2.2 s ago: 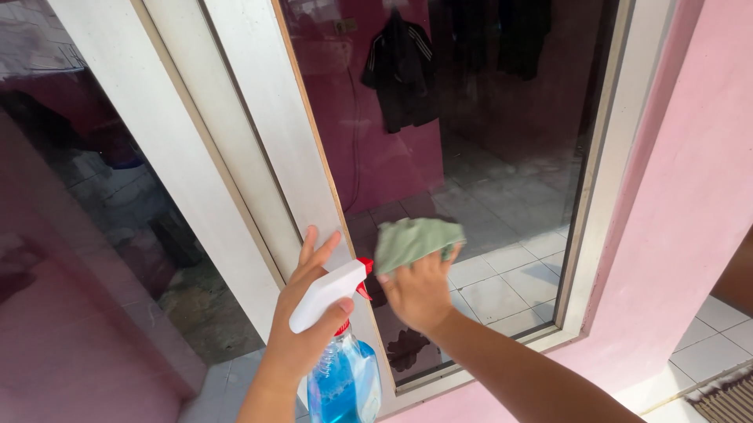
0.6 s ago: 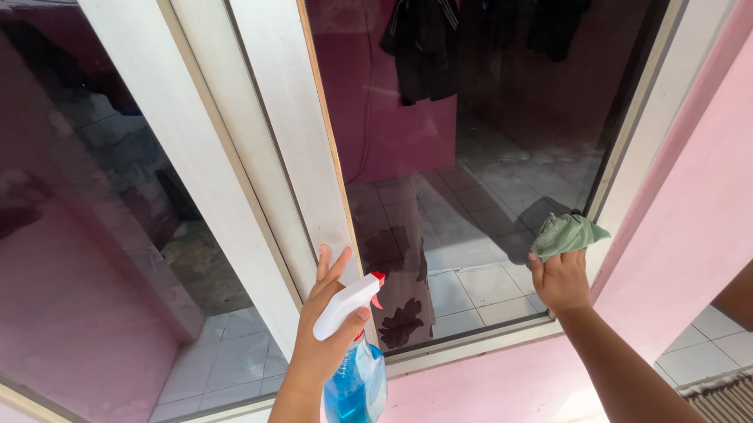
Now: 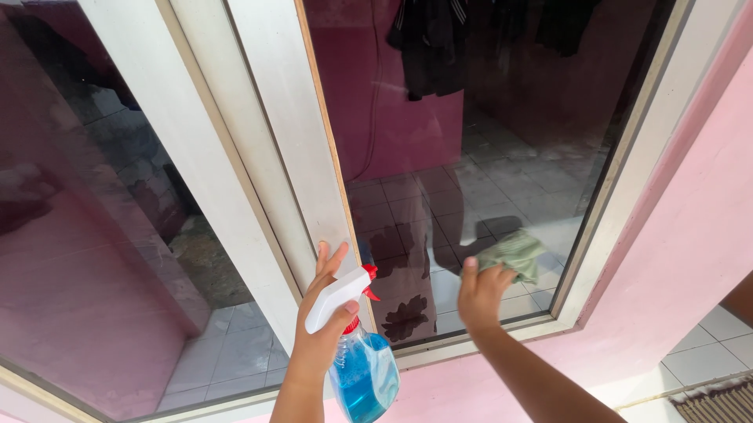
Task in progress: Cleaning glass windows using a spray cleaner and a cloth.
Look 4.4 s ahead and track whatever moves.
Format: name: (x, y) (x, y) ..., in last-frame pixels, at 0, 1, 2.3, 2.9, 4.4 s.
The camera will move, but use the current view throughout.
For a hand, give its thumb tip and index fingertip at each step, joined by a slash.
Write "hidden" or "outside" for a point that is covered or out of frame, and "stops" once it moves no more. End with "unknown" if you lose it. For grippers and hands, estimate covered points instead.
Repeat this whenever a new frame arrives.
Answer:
green cloth: (511, 255) (397, 304) (554, 278) (505, 299) (462, 312)
left hand: (361, 299)/(363, 275) (358, 303)/(359, 276) (359, 312)/(363, 290) (358, 321)/(364, 300) (364, 323)/(367, 312)
right hand: (470, 259)/(496, 256) (396, 337)/(394, 322) (521, 273)/(546, 265) (461, 295)/(490, 291) (450, 336)/(445, 319)

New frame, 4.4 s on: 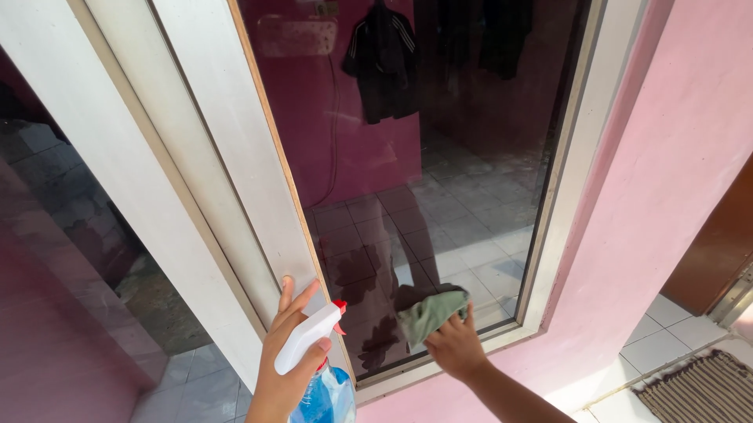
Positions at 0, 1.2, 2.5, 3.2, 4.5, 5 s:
spray bottle of blue cleaner: (318, 375) (323, 394) (330, 392) (339, 399) (352, 411) outside
green cloth: (431, 314) (454, 313) (456, 305) (489, 293) (504, 319) (433, 382)
left hand: (328, 338)/(330, 326) (330, 347)/(328, 307) (338, 348)/(319, 306) (345, 352)/(321, 316) (360, 361)/(335, 324) (378, 380)/(354, 339)
right hand: (421, 339)/(415, 323) (443, 299)/(455, 312) (477, 290)/(456, 296) (505, 279)/(492, 277) (486, 322)/(504, 305) (430, 393)/(425, 377)

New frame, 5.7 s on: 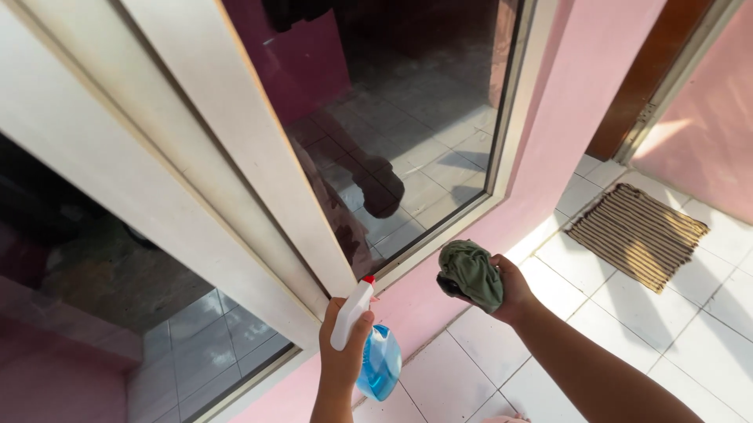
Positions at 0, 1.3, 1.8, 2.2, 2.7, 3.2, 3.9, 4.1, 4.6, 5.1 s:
spray bottle of blue cleaner: (371, 341) (693, 211) (714, 161) (684, 140) (677, 140) (603, 149) (525, 97) (515, 81) outside outside
green cloth: (471, 274) outside outside outside outside (698, 104) (734, 2) (694, 10) outside outside
left hand: (369, 312)/(362, 297) (721, 183)/(699, 178) (752, 142)/(738, 142) (709, 118)/(692, 120) (696, 114)/(669, 114) (609, 127)/(588, 129) (532, 83)/(517, 82) (523, 61)/(509, 60) outside outside
right hand: (487, 259)/(460, 258) outside outside outside outside/(732, 134) (730, 74)/(688, 89) (700, 17)/(722, 3) (660, 24)/(679, 7) outside outside

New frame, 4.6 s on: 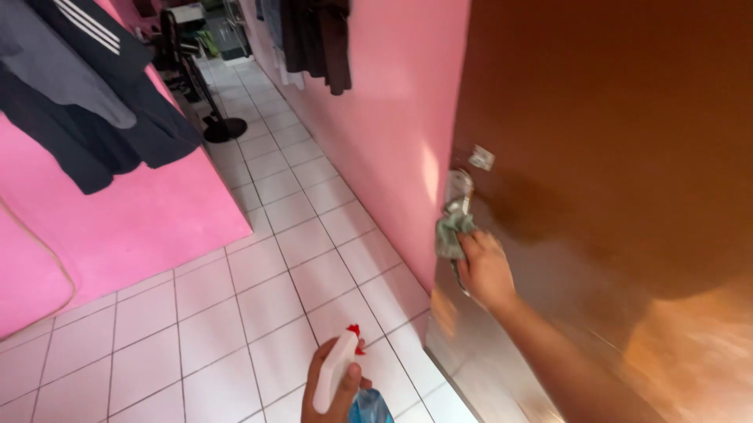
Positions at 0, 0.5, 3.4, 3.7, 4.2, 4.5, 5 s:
spray bottle of blue cleaner: (351, 383) (281, 309) hidden hidden hidden hidden hidden
green cloth: (454, 233) (314, 174) hidden hidden hidden hidden hidden
left hand: (365, 354)/(354, 332) (287, 291)/(255, 281) unknown
right hand: (464, 256)/(462, 234) (306, 142)/(293, 150) unknown

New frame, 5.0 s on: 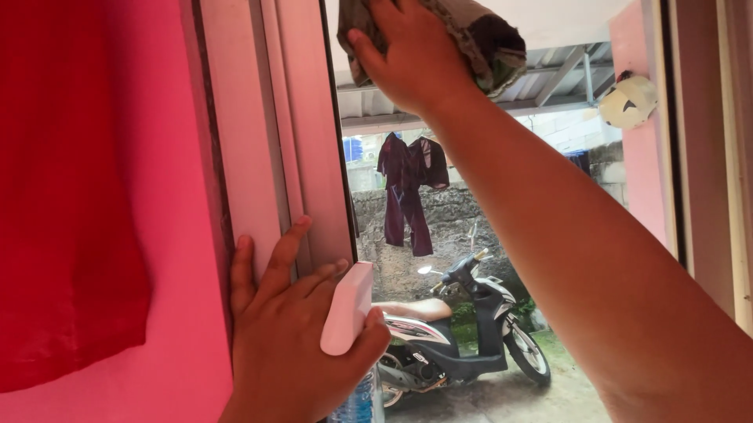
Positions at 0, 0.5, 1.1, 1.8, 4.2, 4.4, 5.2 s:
spray bottle of blue cleaner: (353, 350) (347, 356) (343, 362) (348, 368) hidden (362, 379) outside
green cloth: (447, 42) (639, 71) (658, 102) (472, 129) (644, 170) (631, 181) (415, 253)
left hand: (372, 308)/(355, 271) (368, 311)/(357, 270) (365, 312)/(347, 276) (373, 314)/(347, 286) unknown
right hand: (354, 36)/outside (550, 27)/(566, 23) (581, 66)/(601, 41) (389, 121)/(415, 78) (590, 148)/(625, 117) (581, 167)/(616, 136) (362, 284)/(370, 246)

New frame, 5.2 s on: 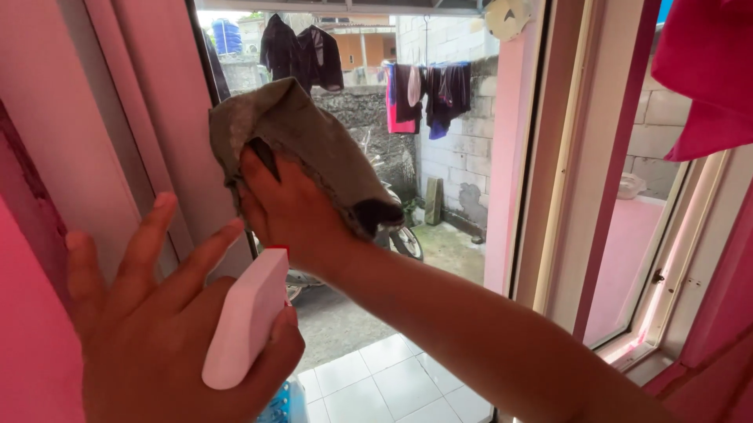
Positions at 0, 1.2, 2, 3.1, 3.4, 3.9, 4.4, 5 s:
spray bottle of blue cleaner: (261, 347) outside outside outside outside outside outside outside
green cloth: (304, 150) (453, 179) (443, 231) (360, 337) (384, 311) (398, 307) (396, 308) (395, 315)
white-framed glass window sash: (376, 176) (376, 176) (376, 176) (309, 322) (315, 316) (316, 319) (320, 317) (334, 305)
left hand: (282, 311)/(254, 283) (293, 379)/(274, 367) outside outside outside outside outside/(396, 422) outside
right hand: (240, 190)/(246, 143) (406, 202)/(430, 166) (405, 240)/(423, 214) (338, 370)/(337, 362) (365, 338)/(364, 329) (379, 329)/(376, 322) (378, 333)/(378, 328) (380, 339)/(378, 334)

